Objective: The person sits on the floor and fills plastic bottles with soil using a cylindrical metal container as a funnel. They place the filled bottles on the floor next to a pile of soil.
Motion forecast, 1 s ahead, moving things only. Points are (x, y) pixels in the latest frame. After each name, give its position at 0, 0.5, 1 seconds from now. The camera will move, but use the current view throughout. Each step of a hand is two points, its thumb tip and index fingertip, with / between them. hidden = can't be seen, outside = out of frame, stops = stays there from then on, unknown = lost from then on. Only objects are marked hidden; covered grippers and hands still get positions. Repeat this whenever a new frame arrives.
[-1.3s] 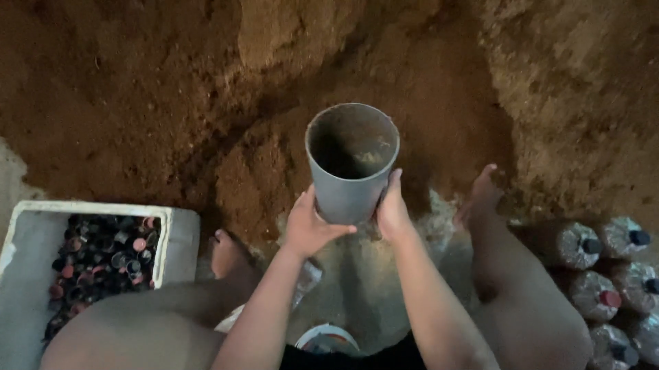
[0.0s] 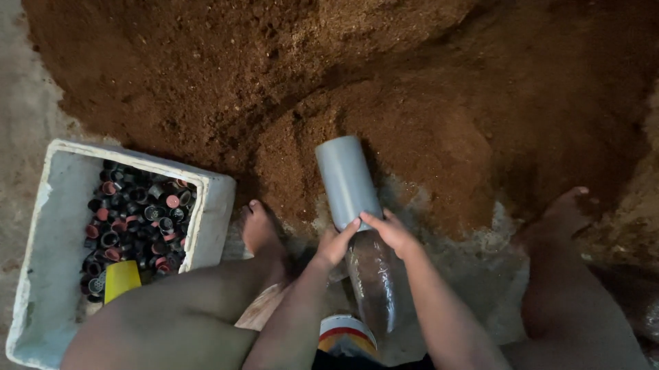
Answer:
gray cylindrical tube: (348, 183) (344, 147) (368, 149)
clear plastic bag with soil: (372, 280) (361, 246) (370, 258)
left hand: (368, 217)/(350, 224) (361, 185)/(339, 187) (392, 219)/(343, 175)
right hand: (358, 213)/(383, 215) (349, 176)/(369, 173) (377, 199)/(392, 165)

